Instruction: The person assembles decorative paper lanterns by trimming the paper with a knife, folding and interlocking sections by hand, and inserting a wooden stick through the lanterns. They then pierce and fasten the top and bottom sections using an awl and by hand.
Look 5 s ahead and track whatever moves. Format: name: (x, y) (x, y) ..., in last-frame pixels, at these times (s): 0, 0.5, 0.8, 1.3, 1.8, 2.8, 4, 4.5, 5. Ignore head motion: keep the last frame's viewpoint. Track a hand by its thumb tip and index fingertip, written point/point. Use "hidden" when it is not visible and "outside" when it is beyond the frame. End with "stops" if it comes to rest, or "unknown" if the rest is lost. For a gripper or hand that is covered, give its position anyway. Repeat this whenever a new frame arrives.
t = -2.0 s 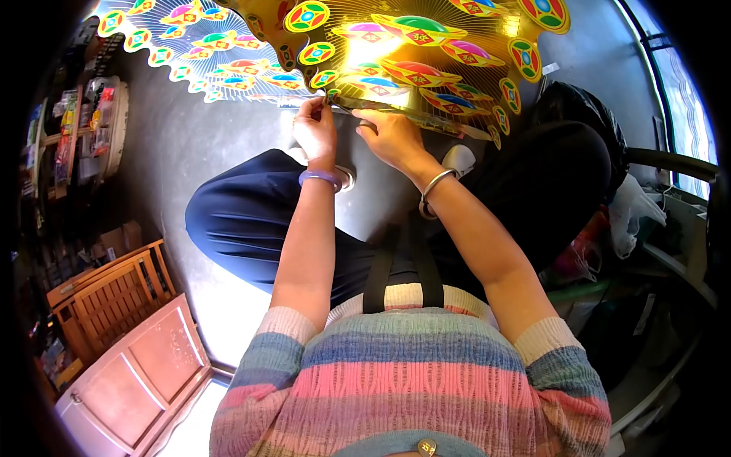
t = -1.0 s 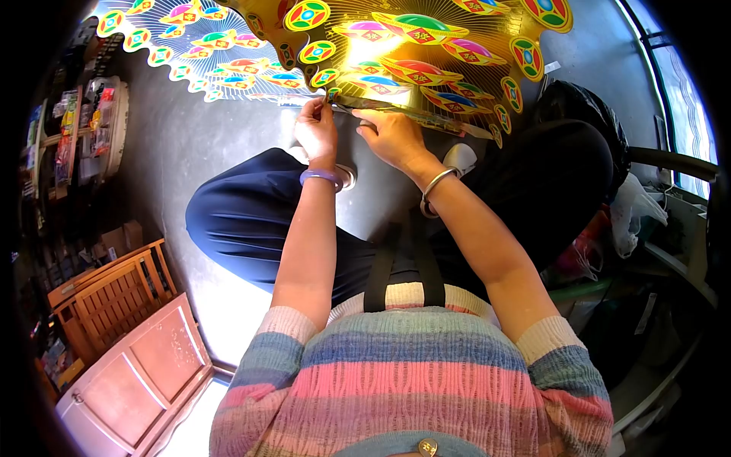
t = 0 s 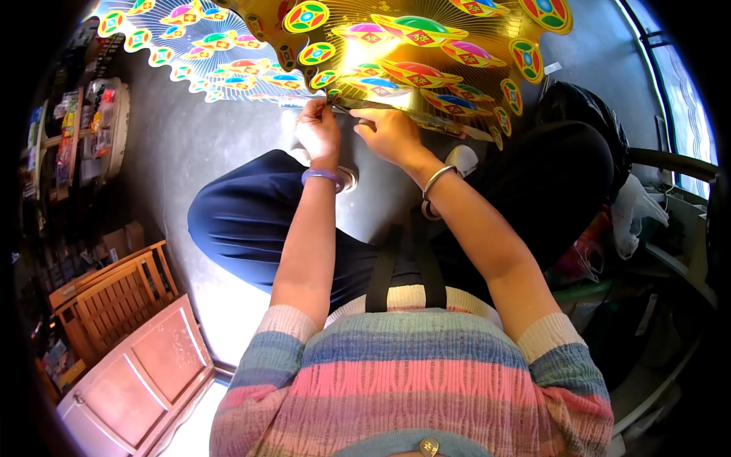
wooden-handled awl: (349, 113) (348, 111) (347, 110) (345, 109) (347, 111) (360, 114) (281, 146) (276, 148) (274, 148)
left hand: (328, 105)/(326, 102) (327, 104)/(325, 102) (327, 102)/(325, 100) (326, 103)/(326, 100) (326, 105)/(323, 98) (337, 108)/(336, 103) (261, 147)/(250, 140) (258, 143)/(254, 141) (258, 141)/(253, 139)
right hand: (356, 128)/(351, 112) (358, 126)/(352, 112) (355, 126)/(351, 112) (357, 125)/(353, 109) (352, 122)/(349, 108) (378, 128)/(368, 114) (296, 161)/(287, 144) (288, 160)/(281, 146) (286, 159)/(278, 146)

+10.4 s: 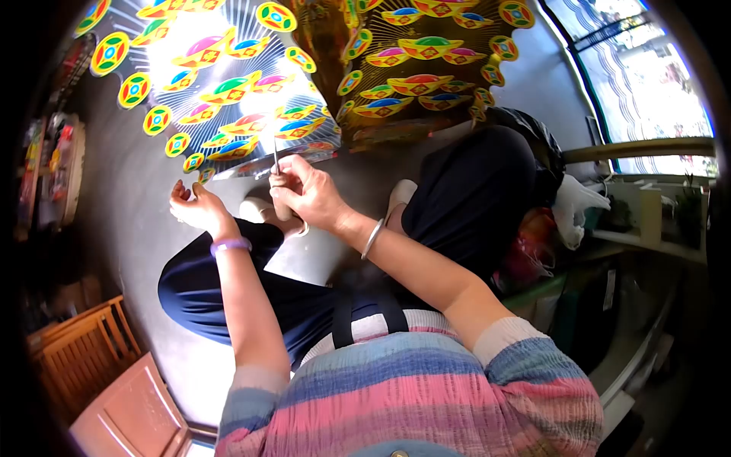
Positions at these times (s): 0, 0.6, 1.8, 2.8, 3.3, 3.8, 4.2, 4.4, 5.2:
wooden-handled awl: (280, 189) (393, 142) (448, 127) (447, 123) (448, 120) (450, 121) (449, 124) (445, 131) (448, 130)
left hand: (193, 182)/(183, 183) (390, 148)/(388, 130) (448, 131)/(445, 123) (447, 125)/(444, 116) (447, 123)/(440, 113) (451, 124)/(444, 113) (448, 122)/(448, 120) (442, 125)/(447, 130) (446, 128)/(449, 128)
right hand: (273, 193)/(278, 174) (485, 118)/(492, 127) (480, 112)/(482, 110) stops

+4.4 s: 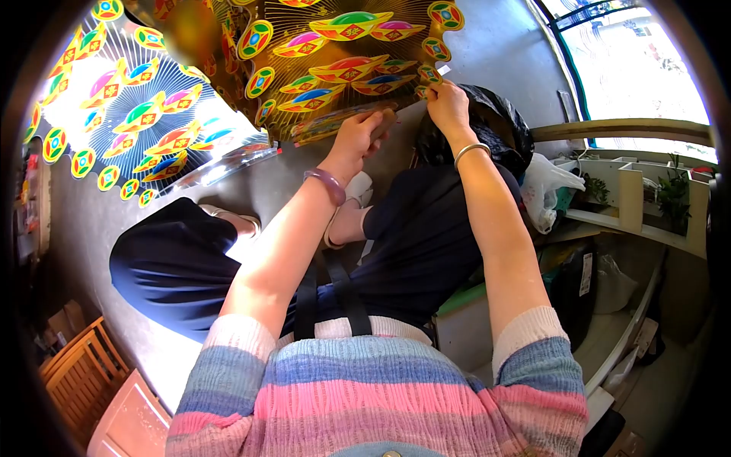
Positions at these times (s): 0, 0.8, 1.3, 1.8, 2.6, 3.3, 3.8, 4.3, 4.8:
left hand: (381, 112)/(389, 116) (386, 115)/(392, 114) (389, 116)/(389, 110) (386, 121)/(385, 113) (384, 120)/(380, 109) (384, 117)/(379, 103) (383, 111)/(380, 102) (390, 116)/(385, 107) (393, 120)/(387, 108)

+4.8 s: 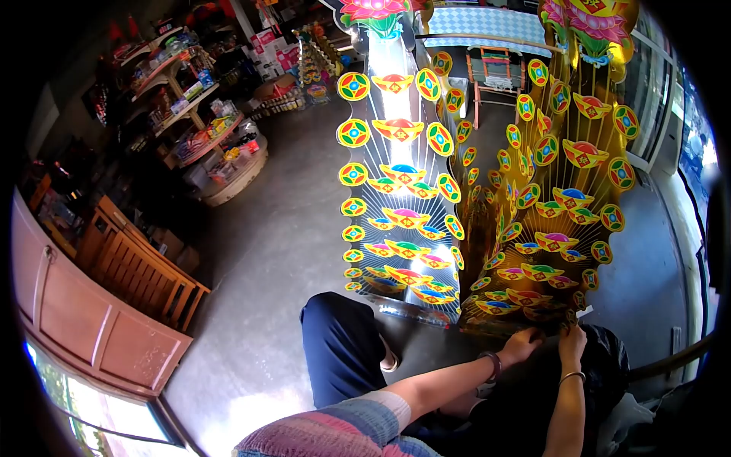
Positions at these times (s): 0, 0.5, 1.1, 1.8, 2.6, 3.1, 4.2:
wooden-handled awl: (538, 336) (538, 336) (525, 338) (470, 357) stops
left hand: (541, 340)/(540, 331) (539, 345)/(541, 330) (529, 343)/(530, 335) (477, 364)/(480, 356) stops
right hand: (566, 328)/(568, 328) (566, 328)/(569, 326) (565, 329)/(569, 325) (567, 329)/(570, 320) (567, 329)/(569, 319) (565, 328)/(569, 321) (574, 345)/(585, 340)

